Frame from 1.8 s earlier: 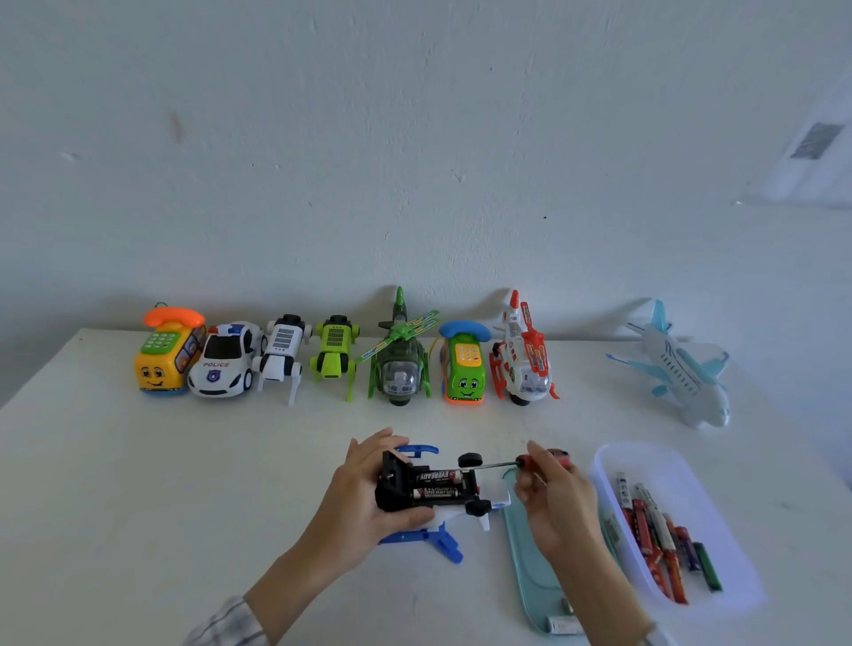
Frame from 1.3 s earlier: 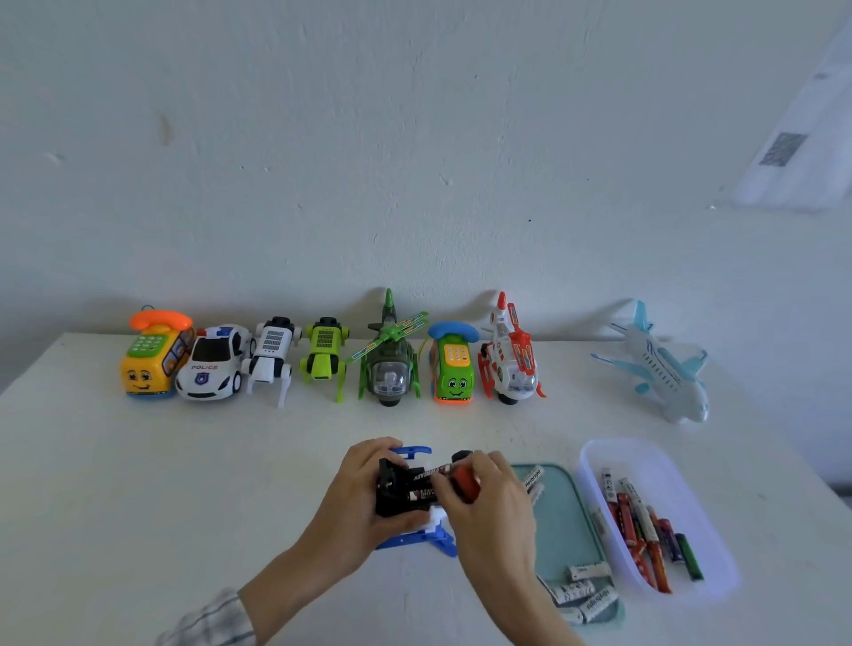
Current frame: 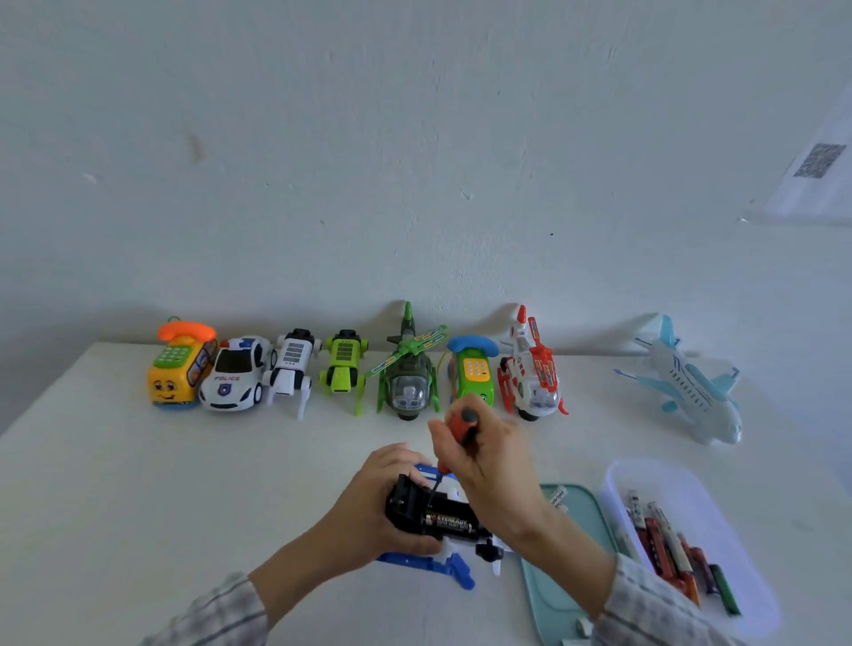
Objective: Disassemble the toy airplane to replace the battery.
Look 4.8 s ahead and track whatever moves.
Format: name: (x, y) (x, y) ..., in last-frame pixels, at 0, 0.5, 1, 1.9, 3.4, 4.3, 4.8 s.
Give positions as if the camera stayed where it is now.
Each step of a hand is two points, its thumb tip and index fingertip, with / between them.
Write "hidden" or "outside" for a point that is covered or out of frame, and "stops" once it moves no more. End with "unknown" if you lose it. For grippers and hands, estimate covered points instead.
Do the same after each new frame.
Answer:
red-handled screwdriver: (454, 437) (404, 430) (450, 489) (679, 466) (545, 500) (476, 462) (473, 487)
black AA battery: (449, 522) (450, 520) (436, 519) (658, 559) stops
right hand: (431, 417)/(451, 435) (370, 417)/(398, 432) (439, 519)/(451, 507) (629, 429)/(656, 482) (540, 456)/(549, 495) (469, 469)/(483, 459) (491, 538)/(469, 517)

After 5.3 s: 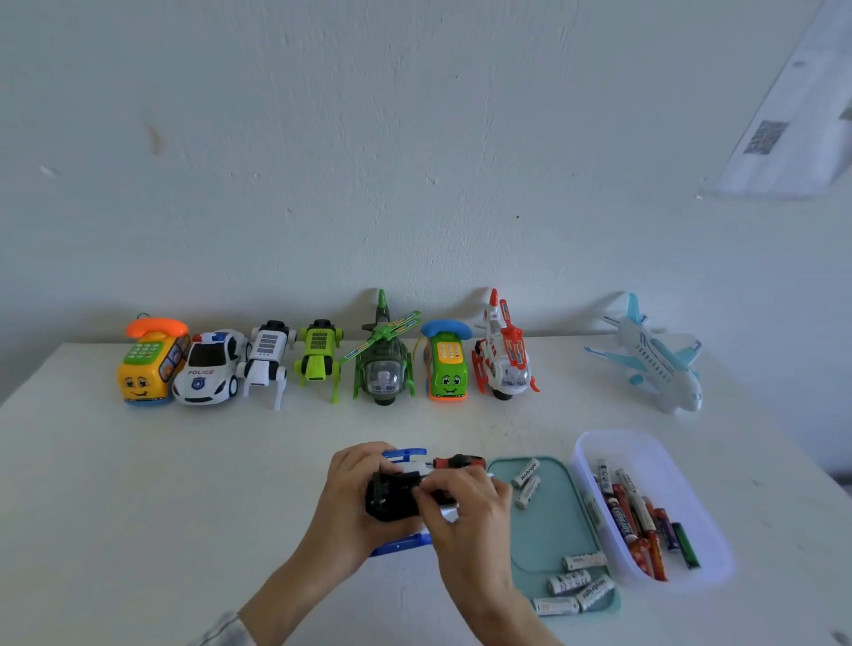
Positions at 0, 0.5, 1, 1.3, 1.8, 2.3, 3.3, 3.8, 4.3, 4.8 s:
gold and black AA battery: (437, 494) (620, 516) (613, 516) stops
white AA battery: (528, 491) (528, 491) (528, 491) (537, 492) (468, 489) (438, 500) (423, 499) (424, 496) (428, 485) (431, 486)
right hand: (418, 492)/(419, 486) (624, 489)/(622, 490) (507, 500)/(517, 479) (525, 499)/(522, 480) (459, 484)/(479, 475) (424, 489)/(443, 497) (434, 479)/(443, 501) (431, 499)/(438, 523) (515, 460)/(525, 449) (528, 478)/(524, 467)

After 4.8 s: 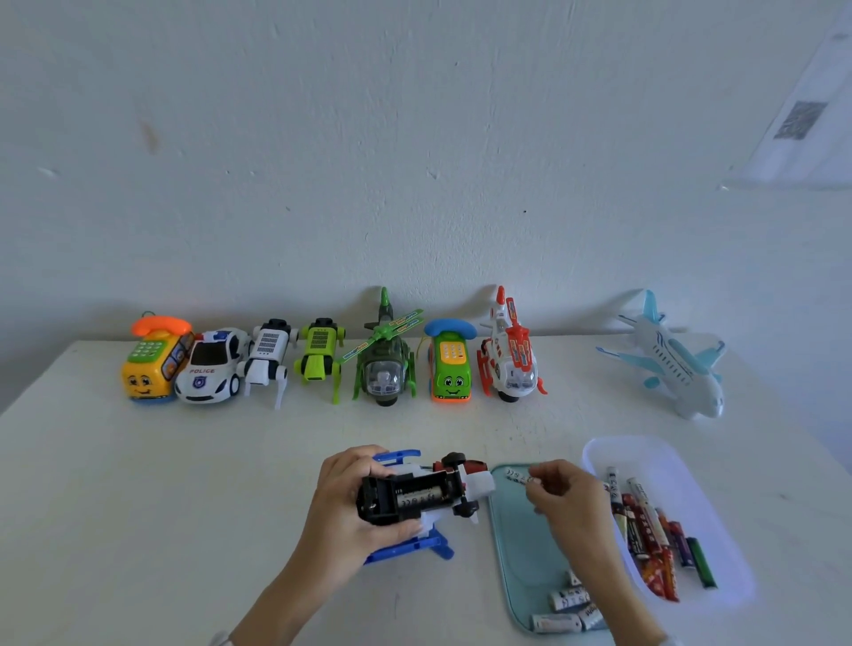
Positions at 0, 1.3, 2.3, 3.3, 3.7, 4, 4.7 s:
blue and white toy helicopter: (417, 502) (404, 504) (414, 507) (416, 506) (405, 501) (399, 497) (398, 494)
white AA battery: (522, 477) (416, 490) (421, 492) (422, 493) (408, 487) hidden hidden
white AA battery: (591, 578) (591, 578) (591, 578) (487, 472) (424, 495) (418, 490) (406, 480)
right hand: (531, 487)/(527, 475) (443, 508)/(449, 516) (563, 512)/(553, 503) (493, 457)/(505, 456) (419, 481)/(425, 493) (417, 493)/(400, 504) (419, 472)/(401, 485)

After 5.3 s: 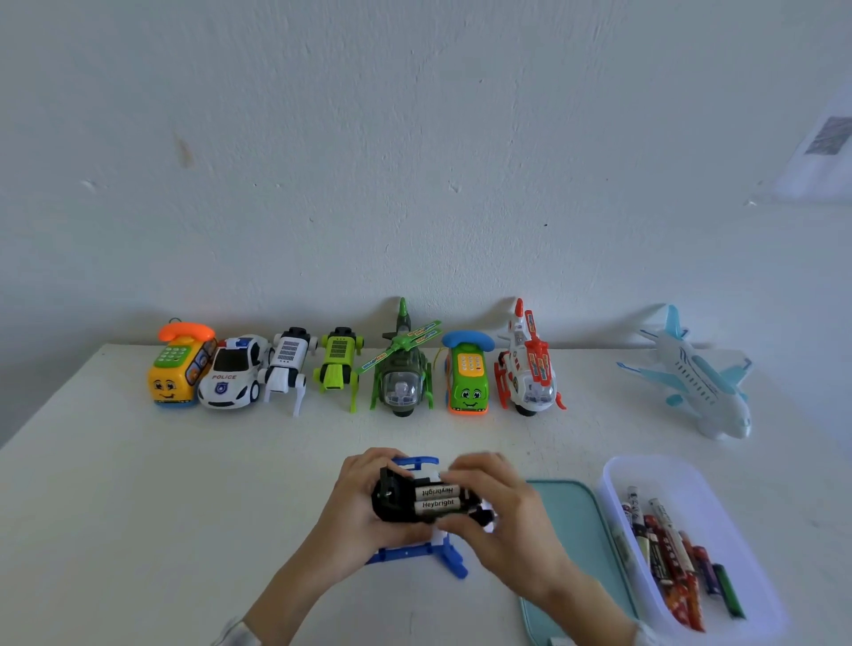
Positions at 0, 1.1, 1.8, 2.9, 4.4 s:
blue and white toy helicopter: (425, 507) (444, 517) (446, 515) (447, 505) (447, 504)
red-handled screwdriver: (480, 497) (480, 497) (480, 497) (521, 437) (496, 437)
left hand: (441, 541)/(420, 473) (458, 522)/(463, 483) (464, 540)/(466, 514) (462, 504)/(462, 485) (463, 503)/(462, 485)
right hand: (442, 514)/(435, 477) (440, 534)/(475, 441) (523, 502)/(500, 456) (529, 398)/(531, 401) (473, 423)/(490, 402)

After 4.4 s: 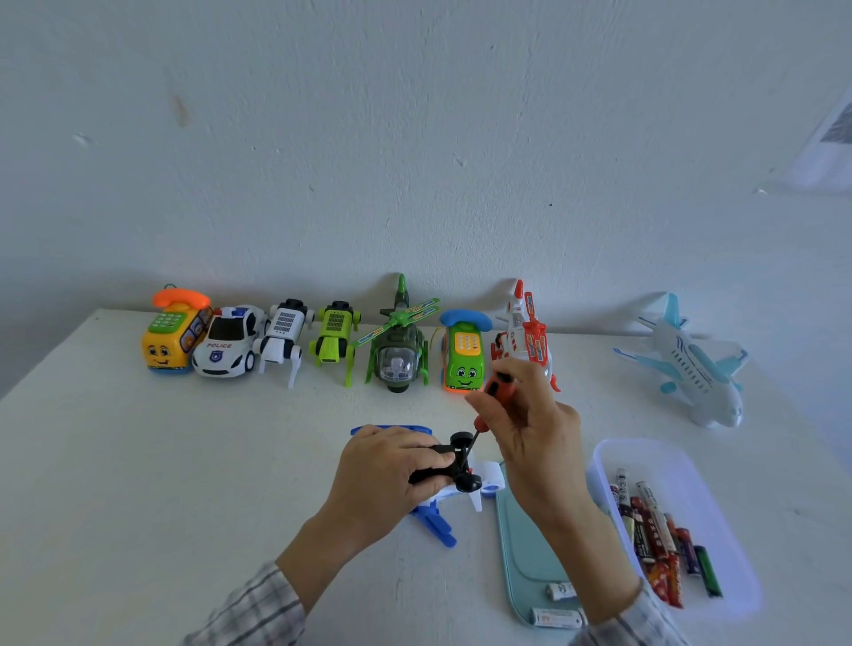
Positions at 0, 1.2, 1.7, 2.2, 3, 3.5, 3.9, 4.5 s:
red-handled screwdriver: (490, 406) (484, 398) (470, 390) (467, 393) (475, 406) (479, 393) (488, 397) (459, 394)
right hand: (468, 394)/(485, 375) (459, 401)/(479, 366) (452, 402)/(461, 359) (453, 409)/(452, 374) (461, 413)/(467, 380) (453, 400)/(469, 359) (459, 399)/(477, 368) (447, 404)/(446, 367)

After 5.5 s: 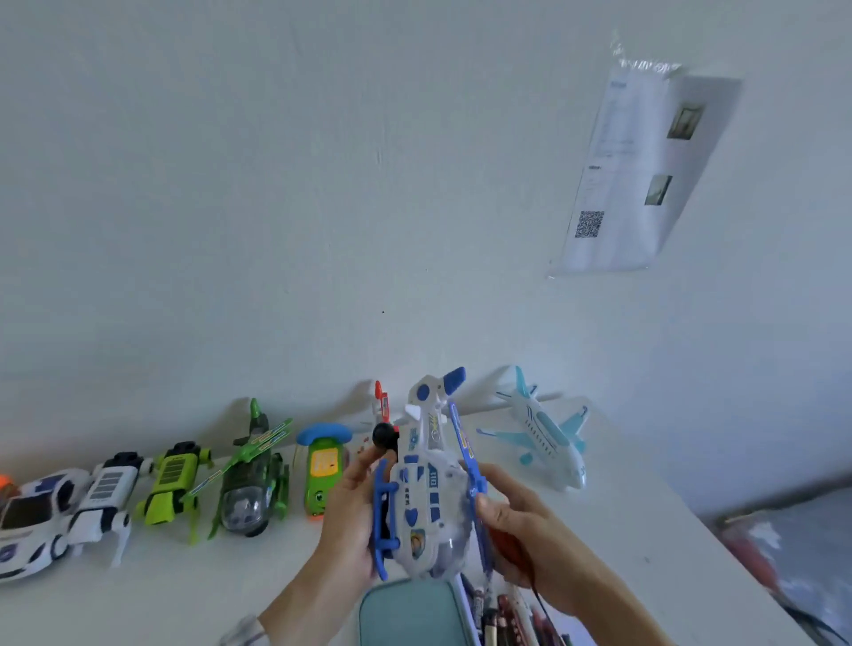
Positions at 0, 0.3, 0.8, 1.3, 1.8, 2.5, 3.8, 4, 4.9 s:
blue and white toy helicopter: (430, 495) (482, 454) (449, 445) (445, 448) (456, 442) stops
red-handled screwdriver: (522, 566) (556, 498) (507, 483) (575, 486) (649, 488) (516, 611) (338, 607) (307, 579) (230, 614)
white and light blue toy airplane: (546, 434) (546, 434) (546, 434) (537, 425) (579, 411) (408, 503) outside outside outside
left hand: (391, 459)/(395, 446) (456, 431)/(477, 440) (442, 417)/(452, 440) (444, 419)/(448, 435) (471, 458)/(461, 433) (394, 544)/(380, 456) outside outside/(220, 636) outside/(213, 642)
right hand: (467, 508)/(449, 479) (499, 451)/(499, 435) (451, 435)/(464, 425) (527, 449)/(550, 426) (591, 420)/(599, 430) (450, 475)/(438, 538) (321, 621)/(316, 588) (277, 562)/(277, 547) (229, 583)/(241, 575)

